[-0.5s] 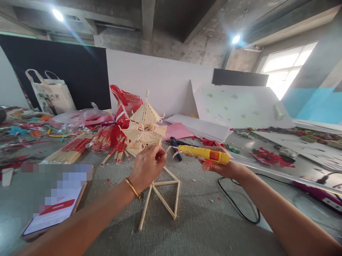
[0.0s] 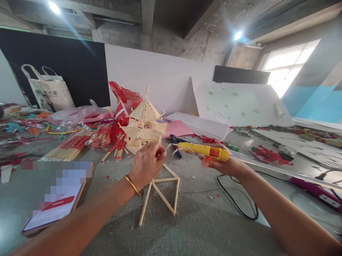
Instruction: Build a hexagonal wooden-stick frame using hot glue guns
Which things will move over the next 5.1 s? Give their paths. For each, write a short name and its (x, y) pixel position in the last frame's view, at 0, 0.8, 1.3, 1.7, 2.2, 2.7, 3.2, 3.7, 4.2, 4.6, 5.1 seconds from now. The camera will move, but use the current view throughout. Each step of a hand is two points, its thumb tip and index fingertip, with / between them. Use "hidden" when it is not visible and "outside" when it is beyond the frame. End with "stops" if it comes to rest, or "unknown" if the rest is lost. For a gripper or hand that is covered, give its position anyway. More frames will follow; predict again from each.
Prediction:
yellow hot glue gun: (205, 151) (204, 157) (204, 158) (203, 158) (204, 157) (203, 160) (203, 160) (204, 142) (207, 147) (213, 153) (213, 153)
plain wooden stick: (165, 150) (153, 135) (157, 137) (158, 137) (158, 138) (158, 138) (158, 138) (171, 151) (161, 192) (169, 207) (168, 215)
left hand: (163, 153)/(163, 155) (154, 132)/(151, 133) (156, 133)/(154, 136) (157, 134)/(155, 136) (157, 135)/(155, 137) (156, 135)/(156, 137) (157, 136)/(155, 138) (175, 149)/(170, 153) (167, 191)/(162, 196) (168, 206)/(168, 215) (165, 211)/(163, 222)
right hand: (200, 165)/(203, 162) (197, 171)/(203, 165) (198, 173)/(199, 165) (197, 171)/(202, 165) (196, 171)/(198, 164) (196, 173)/(200, 166) (196, 172)/(200, 165) (206, 147)/(206, 143) (206, 149)/(207, 146) (182, 194)/(176, 191) (180, 207)/(174, 210)

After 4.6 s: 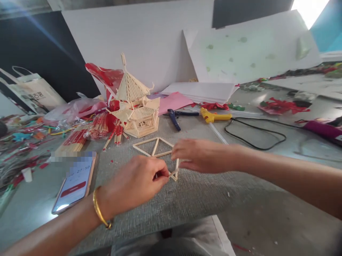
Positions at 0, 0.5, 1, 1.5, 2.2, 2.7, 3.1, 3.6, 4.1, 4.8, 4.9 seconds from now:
plain wooden stick: (167, 176) (168, 183) (168, 186) (165, 185) (167, 182) (164, 183) (162, 185) (159, 186) (151, 189) stops
left hand: (166, 176)/(167, 184) (166, 180)/(165, 189) (166, 183)/(163, 192) (160, 180)/(158, 188) (160, 179)/(159, 186) (163, 179)/(163, 189) unknown
right hand: (181, 164)/(175, 162) (181, 174)/(175, 178) (180, 175)/(175, 178) (179, 176)/(177, 178) (178, 178)/(178, 179) (175, 173)/(178, 179) (177, 174)/(178, 179) (175, 177)/(175, 178) (157, 189)/(159, 189) stops

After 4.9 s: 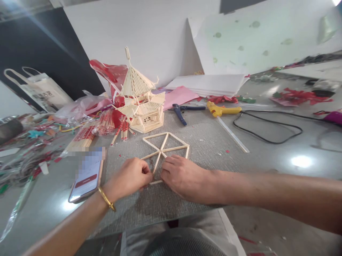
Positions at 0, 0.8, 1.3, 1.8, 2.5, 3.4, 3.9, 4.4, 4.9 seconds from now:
plain wooden stick: (159, 182) (159, 183) (159, 183) (159, 183) (168, 181) stops
left hand: (150, 176)/(148, 185) (155, 175)/(147, 184) (153, 177)/(146, 186) (150, 176)/(148, 186) (157, 172)/(147, 183) (150, 182)/(152, 186) (152, 184)/(155, 192) (150, 185)/(156, 187) (148, 184)/(154, 191)
right hand: (166, 183)/(166, 181) (167, 181)/(168, 182) (166, 180)/(167, 181) (167, 182)/(167, 180) (182, 160)/(181, 164) (182, 173)/(185, 176) (181, 175)/(185, 174) (186, 176)/(186, 176) (182, 175)/(187, 176)

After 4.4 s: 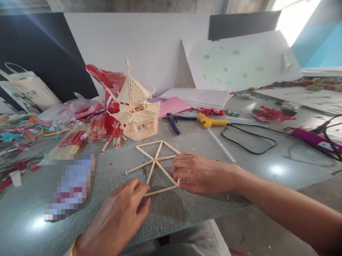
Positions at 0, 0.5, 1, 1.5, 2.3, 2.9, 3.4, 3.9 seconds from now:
plain wooden stick: (161, 191) (161, 191) (162, 192) (170, 191) (170, 189) (170, 188) (162, 191) (162, 191)
left hand: (143, 196)/(149, 198) (141, 195)/(146, 202) (142, 196)/(149, 203) (162, 191)/(164, 200) (163, 189)/(164, 197) (164, 189)/(163, 195) (146, 190)/(146, 187) (141, 193)/(141, 201)

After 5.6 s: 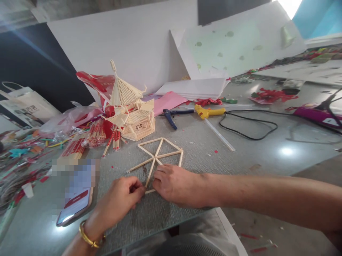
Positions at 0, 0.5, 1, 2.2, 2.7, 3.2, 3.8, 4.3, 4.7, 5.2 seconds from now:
plain wooden stick: (152, 191) (153, 192) (154, 192) (157, 191) (163, 189) (163, 189) (164, 188) (161, 190) (154, 193) (154, 194)
left hand: (145, 187)/(141, 198) (145, 189)/(141, 200) (146, 187)/(141, 202) (147, 186)/(141, 201) (148, 197)/(153, 199) (149, 193)/(154, 200) (148, 195)/(155, 193) (145, 198)/(154, 194) (147, 188)/(149, 191) (148, 187)/(148, 193)
right hand: (161, 190)/(160, 189) (163, 192)/(161, 190) (162, 192)/(164, 191) (163, 184)/(166, 186) (179, 183)/(180, 185) (177, 181)/(178, 188) (181, 182)/(173, 182) (174, 185)/(177, 188) (162, 192)/(165, 194) (162, 194)/(161, 193)

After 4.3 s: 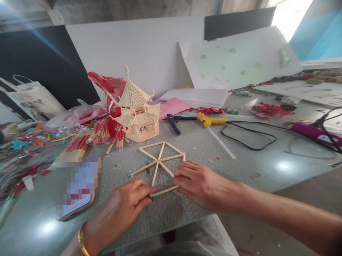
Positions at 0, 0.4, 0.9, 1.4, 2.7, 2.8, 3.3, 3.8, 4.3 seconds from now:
plain wooden stick: (165, 191) (157, 194) (157, 195) (156, 194) (166, 190) stops
left hand: (149, 198)/(157, 195) (151, 188)/(152, 191) (151, 188)/(151, 194) (152, 189)/(151, 195) (77, 134)/(72, 157) (83, 131)/(91, 142) (132, 165)/(130, 173) (142, 169)/(143, 174) (148, 170)/(153, 171)
right hand: (179, 187)/(180, 190) (166, 194)/(168, 195) (165, 195)/(164, 194) (163, 195)/(163, 194) (196, 106)/(195, 118) (189, 113)/(191, 123) (228, 90)/(224, 105) (210, 103)/(206, 102) (199, 112)/(195, 111)

